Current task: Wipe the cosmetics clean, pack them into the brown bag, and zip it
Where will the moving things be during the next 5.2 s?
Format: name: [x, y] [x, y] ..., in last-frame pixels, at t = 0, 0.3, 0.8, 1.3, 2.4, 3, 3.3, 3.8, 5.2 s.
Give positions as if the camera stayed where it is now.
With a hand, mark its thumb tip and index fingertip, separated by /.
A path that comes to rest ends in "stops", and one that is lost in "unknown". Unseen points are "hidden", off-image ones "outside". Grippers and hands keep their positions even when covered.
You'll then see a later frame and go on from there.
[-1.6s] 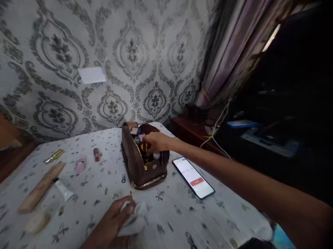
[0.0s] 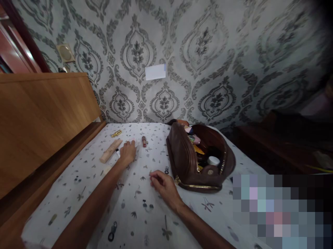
white wipe: [134, 150] [127, 158] [128, 152] [128, 146] [159, 177] [180, 184] [168, 186] [166, 177] [159, 179]
gold cosmetic tube: [116, 133] [116, 133] [116, 133] [133, 136] [164, 187] [179, 193] [183, 192] [178, 185] [170, 191]
left hand: [135, 148]/[134, 144] [132, 145]/[130, 144] [118, 137]/[115, 137] [128, 147]/[131, 145] [161, 167]/[158, 163] [182, 195]/[181, 178] [172, 182]/[166, 175] [170, 172]/[169, 187] [163, 182]/[163, 177]
right hand: [151, 178]/[149, 178] [151, 178]/[149, 179] [153, 180]/[149, 179] [154, 173]/[152, 169] [177, 200]/[174, 192] [185, 197]/[183, 198] [186, 194]/[185, 183] [190, 190]/[185, 185] [173, 193]/[171, 195]

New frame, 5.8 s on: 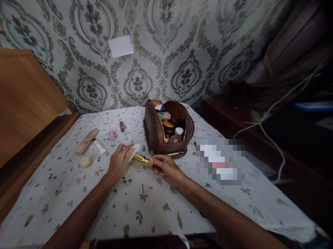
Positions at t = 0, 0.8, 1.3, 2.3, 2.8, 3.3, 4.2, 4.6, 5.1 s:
white wipe: [134, 151] [131, 150] [132, 169] [133, 171] [130, 165] [131, 170] [128, 167] [129, 167] [130, 163]
left hand: [131, 150]/[135, 146] [134, 150]/[131, 160] [136, 151]/[140, 159] [140, 156]/[139, 163] [139, 158]/[142, 156] [138, 152]/[131, 166] [135, 149]/[134, 159] [134, 150]/[134, 160] [139, 156]/[136, 160]
right hand: [147, 158]/[149, 163] [141, 165]/[143, 163] [143, 164]/[143, 156] [140, 169]/[142, 169] [142, 166]/[142, 163] [141, 169]/[140, 166] [141, 168]/[140, 159] [140, 168]/[139, 159] [143, 167]/[141, 159]

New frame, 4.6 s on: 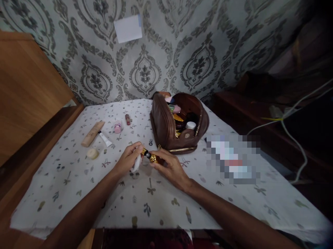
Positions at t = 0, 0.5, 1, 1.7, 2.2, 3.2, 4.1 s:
white wipe: [137, 162] [139, 157] [138, 157] [137, 159] [136, 158] [179, 155] [182, 139]
gold cosmetic tube: [149, 156] [154, 159] [152, 156] [152, 159] [149, 160] [241, 132] [200, 122]
left hand: [143, 144]/[143, 154] [148, 150]/[145, 155] [147, 153]/[147, 147] [148, 155]/[147, 156] [149, 156]/[146, 155] [193, 150]/[189, 131] [184, 140]/[190, 143]
right hand: [150, 163]/[147, 153] [151, 162]/[149, 154] [151, 162]/[152, 159] [149, 164]/[151, 161] [149, 165]/[149, 166] [237, 136]/[217, 130] [196, 125]/[193, 126]

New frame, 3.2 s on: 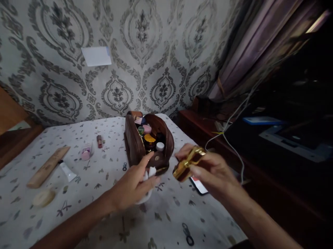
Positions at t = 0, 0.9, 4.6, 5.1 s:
white wipe: [147, 185] [151, 163] [120, 164] [108, 189]
gold cosmetic tube: [188, 163] [164, 145] [163, 145] hidden
left hand: [159, 178]/[156, 155] [152, 165]/[159, 167] [125, 156]/[124, 157] [108, 192]/[109, 187]
right hand: [187, 167]/[174, 159] [161, 148]/[159, 149] [181, 137]/[173, 144] unknown

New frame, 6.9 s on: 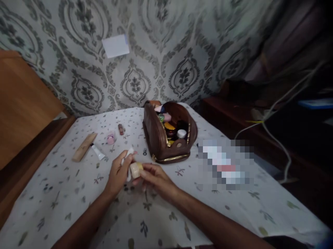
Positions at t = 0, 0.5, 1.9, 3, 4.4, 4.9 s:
white wipe: [129, 162] [144, 167] [136, 167] hidden hidden [120, 169]
small round cream-colored jar: [136, 169] [146, 170] [143, 170] [175, 138] stops
left hand: [132, 154]/[136, 158] [139, 166]/[148, 159] [134, 160]/[143, 158] [174, 165]/[179, 149] [159, 176]/[164, 162] [119, 173]/[123, 164]
right hand: [140, 173]/[132, 174] [138, 174]/[142, 168] [146, 166]/[143, 166] [175, 141]/[179, 139] unknown

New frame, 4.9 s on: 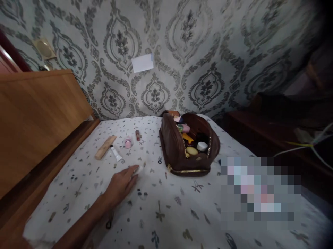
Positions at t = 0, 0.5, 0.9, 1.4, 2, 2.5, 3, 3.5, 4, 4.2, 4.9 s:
white wipe: [136, 171] [118, 157] [115, 158] [137, 176] [124, 173] [134, 177] [139, 177] [132, 172] [136, 169] [137, 169] [135, 167]
white tube with black cap: [116, 154] [118, 157] [119, 160] [141, 165] [140, 177] [140, 170] [143, 164] [146, 173] [145, 178] stops
left hand: [136, 175]/[139, 167] [116, 148]/[117, 148] [117, 151]/[116, 150] [143, 163]/[137, 149] [136, 155]/[131, 167] [131, 156]/[142, 169] [148, 170]/[146, 175] [139, 161]/[137, 169] [143, 164]/[137, 156] [145, 166]/[137, 156] [143, 164]/[135, 153]

